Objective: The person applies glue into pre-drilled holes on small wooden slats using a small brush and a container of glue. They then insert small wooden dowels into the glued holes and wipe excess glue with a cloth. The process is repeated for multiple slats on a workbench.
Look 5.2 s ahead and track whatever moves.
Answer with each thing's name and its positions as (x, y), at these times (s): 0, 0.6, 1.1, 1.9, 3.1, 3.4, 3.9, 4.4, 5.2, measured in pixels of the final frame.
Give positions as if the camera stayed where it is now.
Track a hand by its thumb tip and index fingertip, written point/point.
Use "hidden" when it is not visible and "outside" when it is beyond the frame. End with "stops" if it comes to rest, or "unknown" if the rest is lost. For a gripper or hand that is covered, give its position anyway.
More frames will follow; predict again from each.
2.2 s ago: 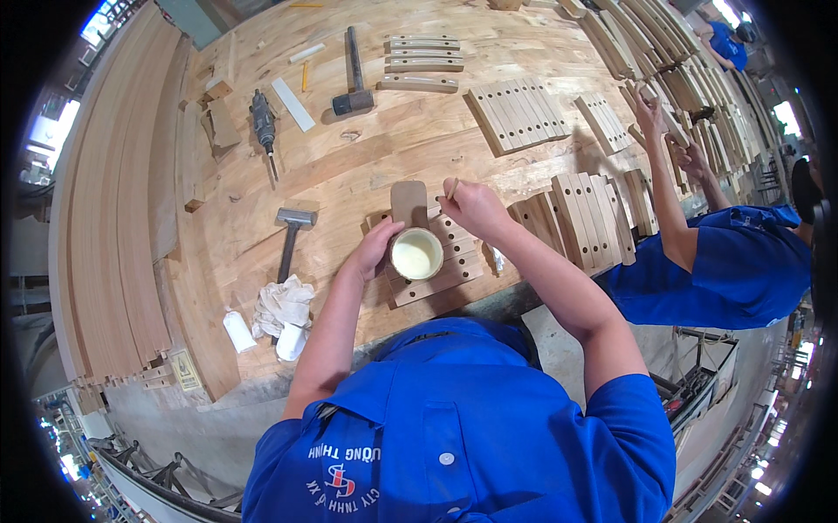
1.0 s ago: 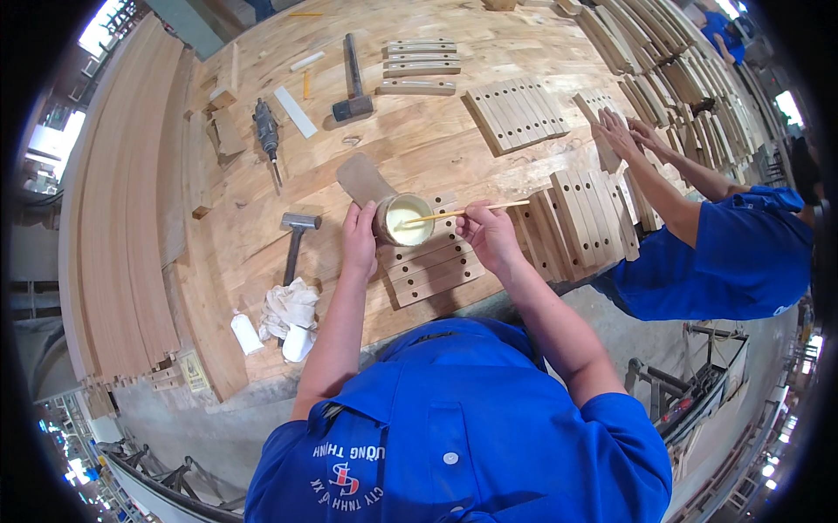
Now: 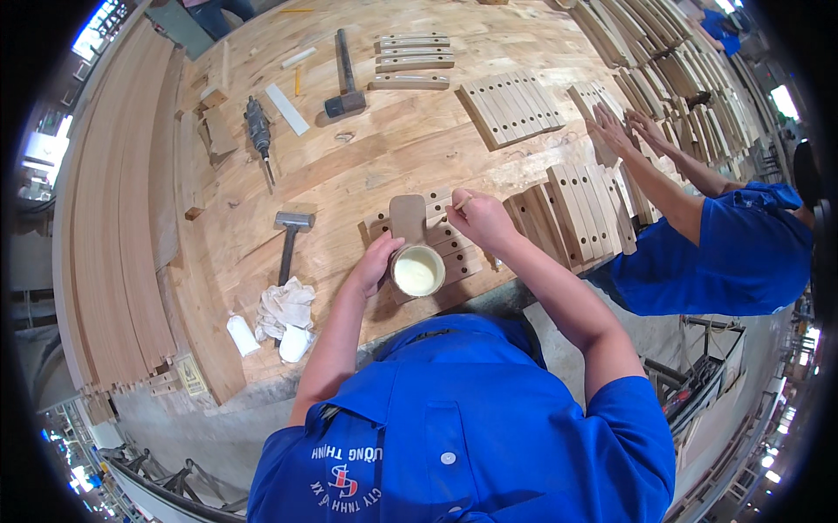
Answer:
glue cup with brown flap: (418, 271) (418, 270) (406, 235) (407, 226) (422, 275) (420, 273) (416, 246) (411, 238) (426, 284)
thin wooden glue brush: (460, 205) (454, 200) (476, 216) (468, 218) (456, 208) (465, 226) (479, 224) (470, 231) (475, 232)
left hand: (403, 238)/(411, 232) (404, 240)/(410, 235) (377, 211)/(382, 206) (374, 209)/(381, 203) (402, 246)/(411, 240) (398, 244)/(406, 240) (382, 223)/(387, 217) (379, 220)/(385, 212) (409, 253)/(418, 247)
right hand: (449, 208)/(461, 207) (447, 210)/(456, 205) (463, 215)/(470, 216) (479, 205)/(479, 217) (447, 219)/(456, 215) (457, 227)/(464, 221) (467, 222)/(471, 228) (478, 221)/(478, 230) (467, 234)/(481, 232)

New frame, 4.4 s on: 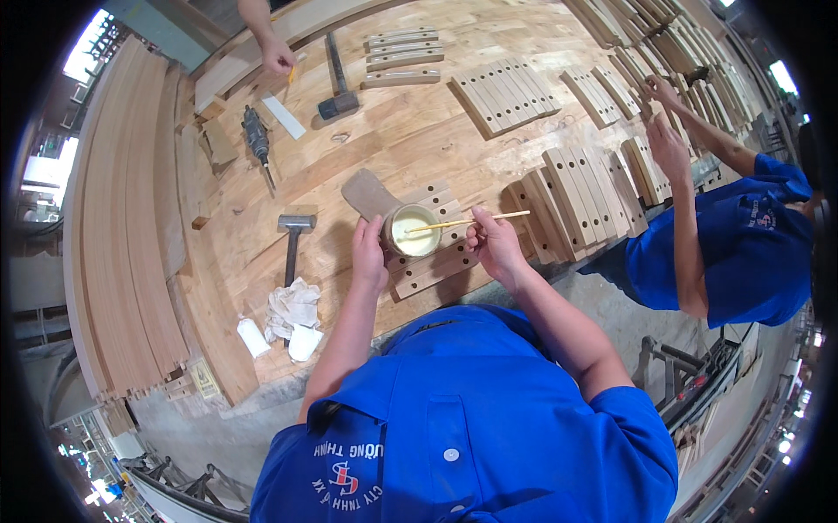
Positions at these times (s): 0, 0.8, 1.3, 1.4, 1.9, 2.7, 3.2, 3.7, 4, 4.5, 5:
glue cup with brown flap: (411, 231) (430, 277) (431, 277) (430, 278) (421, 265) (421, 233) (412, 226) (427, 276) stops
thin wooden glue brush: (469, 221) (473, 222) (461, 221) (463, 219) (501, 210) (485, 208) (475, 215) (500, 230) (485, 239) (472, 239) (491, 242)
left hand: (378, 216)/(384, 208) (411, 247)/(420, 240) (412, 248)/(420, 242) (413, 250)/(420, 245) (400, 239)/(408, 235) (385, 220)/(386, 211) (375, 218)/(379, 203) (398, 252)/(411, 252) (403, 254)/(418, 256) (404, 257)/(424, 261) (404, 252)/(416, 253)
right hand: (477, 211)/(478, 220) (465, 224)/(479, 222) (454, 227)/(462, 221) (457, 227)/(466, 220) (486, 218)/(491, 215) (478, 205)/(486, 220) (487, 204)/(490, 218) (492, 229)/(503, 232) (477, 240)/(490, 239) (465, 240)/(475, 237) (476, 238)/(484, 234)

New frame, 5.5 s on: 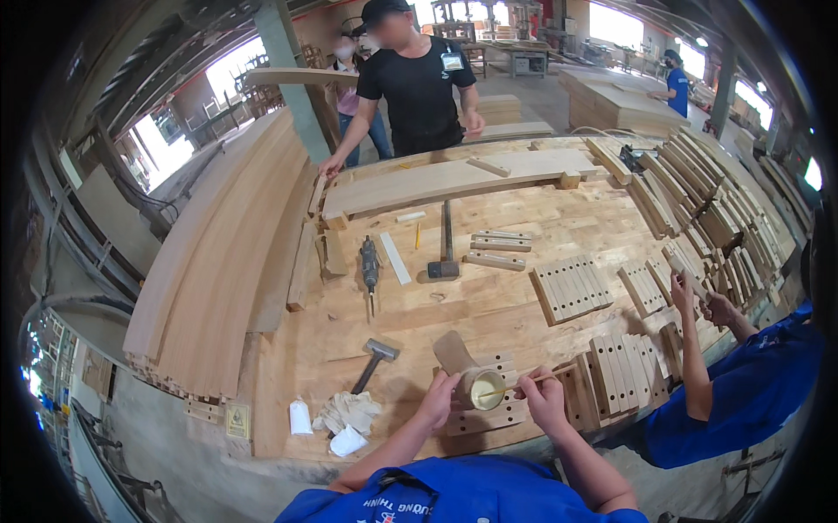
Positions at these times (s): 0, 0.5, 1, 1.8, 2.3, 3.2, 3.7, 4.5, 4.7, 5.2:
glue cup with brown flap: (482, 390) (469, 382) (479, 369) (471, 425) (474, 427) (379, 373) stops
thin wooden glue brush: (517, 386) (537, 376) (534, 370) (537, 411) (519, 413) (413, 409) (405, 419) stops
left hand: (457, 374)/(460, 375) (444, 368)/(451, 364) (448, 360)/(459, 357) (455, 407)/(478, 412) (459, 407)/(481, 413) (357, 368)/(354, 366) (428, 394)/(419, 365) (483, 424)/(491, 404) stops
right hand: (523, 378)/(524, 383) (543, 372)/(545, 372) (551, 365)/(549, 375) (526, 412)/(538, 414) (513, 412)/(521, 410) (427, 425)/(410, 409) (519, 404)/(513, 378) (511, 415)/(506, 398) (515, 420)/(511, 409) (591, 444)/(584, 444)

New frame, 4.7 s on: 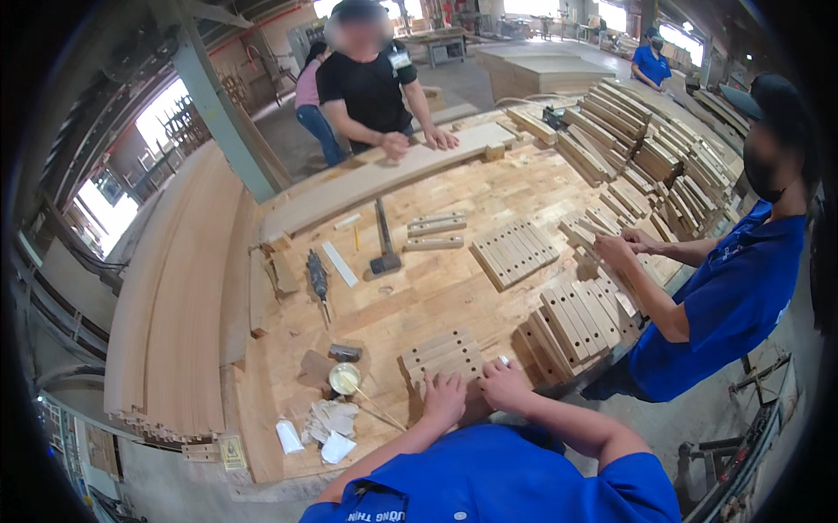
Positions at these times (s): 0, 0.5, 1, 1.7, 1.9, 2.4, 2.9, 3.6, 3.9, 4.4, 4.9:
small white rolled cloth: (504, 361) (504, 361) (504, 361) (504, 361) (504, 361) (504, 361) (504, 361) (519, 353) (503, 337) (476, 302) (492, 314)
left hand: (462, 400)/(463, 377) (464, 402)/(462, 379) (445, 430)/(438, 416) (434, 496)/(427, 496) (420, 484)/(418, 488) (317, 495)/(320, 489) (338, 497)/(328, 496) (330, 484)/(323, 488) (327, 482)/(320, 485) (330, 477)/(325, 482) (320, 473)/(315, 478)
right hand: (490, 389)/(483, 380) (577, 396)/(570, 398) (592, 374)/(578, 370) (590, 395)/(581, 404) (591, 412)/(589, 421) (546, 404)/(548, 412) (515, 370)/(520, 365) (518, 359)/(515, 359) (504, 344)/(499, 344) (487, 305)/(484, 321) (497, 322)/(492, 328)

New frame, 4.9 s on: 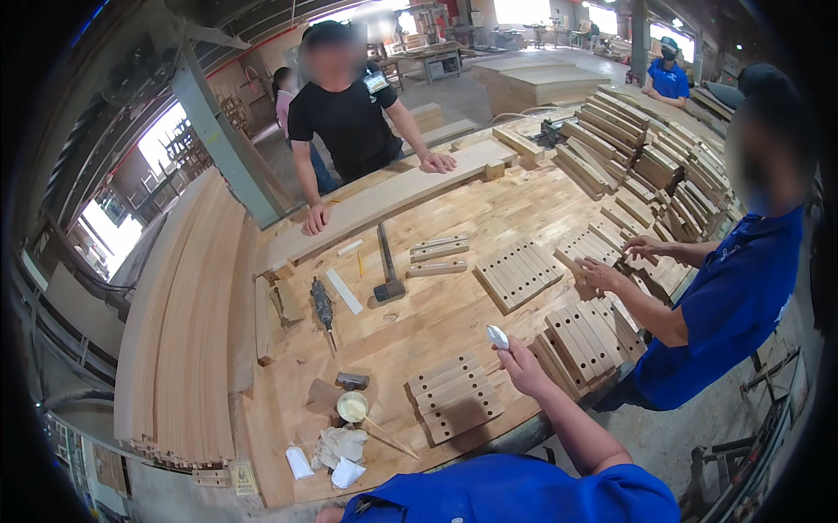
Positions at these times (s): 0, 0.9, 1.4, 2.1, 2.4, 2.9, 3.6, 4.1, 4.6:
small white rolled cloth: (498, 337) (504, 336) (491, 340) (524, 325) (519, 329) (515, 323) (493, 305) (450, 341) (415, 369)
left hand: (332, 494)/(327, 499) (332, 492)/(329, 497) (470, 445)/(471, 451) (479, 421)/(482, 415) (415, 413)/(422, 408) (300, 454)/(298, 451) (351, 508)/(344, 511) (345, 509)/(340, 512) (329, 514)/(344, 516)
right hand: (503, 345)/(498, 351) (511, 334)/(511, 348) (499, 340)/(494, 342) (524, 333)/(515, 325) (523, 337)/(515, 338) (518, 334)/(518, 327) (503, 306)/(498, 296) (461, 336)/(457, 337) (424, 366)/(422, 362)

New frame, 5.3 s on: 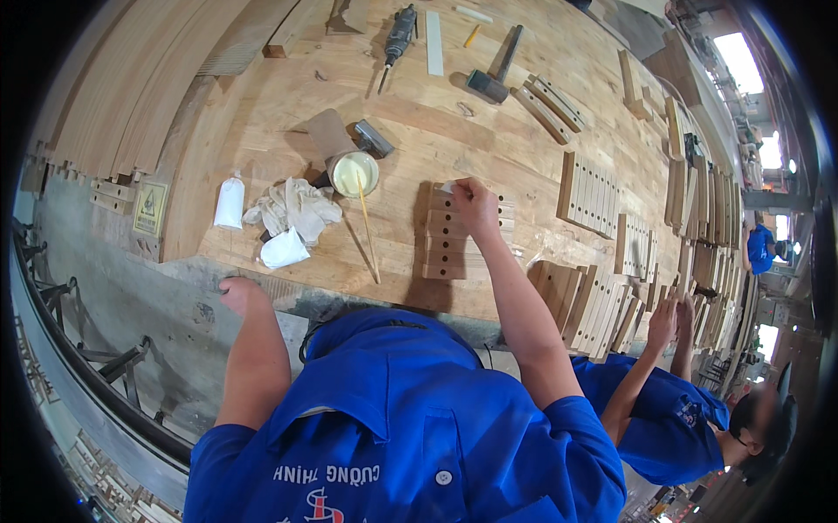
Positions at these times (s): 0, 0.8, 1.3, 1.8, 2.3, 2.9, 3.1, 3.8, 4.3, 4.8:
small white rolled cloth: (448, 188) (444, 200) (449, 199) (442, 210) (442, 219) (445, 228) (439, 237) (438, 250) (442, 257) (442, 266)
right hand: (456, 187)/(457, 185) (451, 197)/(449, 192) (455, 199)/(456, 193) (448, 210)/(450, 206) (448, 219)/(450, 214) (451, 228)/(452, 223) (445, 235)/(446, 231) (444, 249)/(444, 244) (450, 257)/(450, 253) (449, 264)/(448, 259)

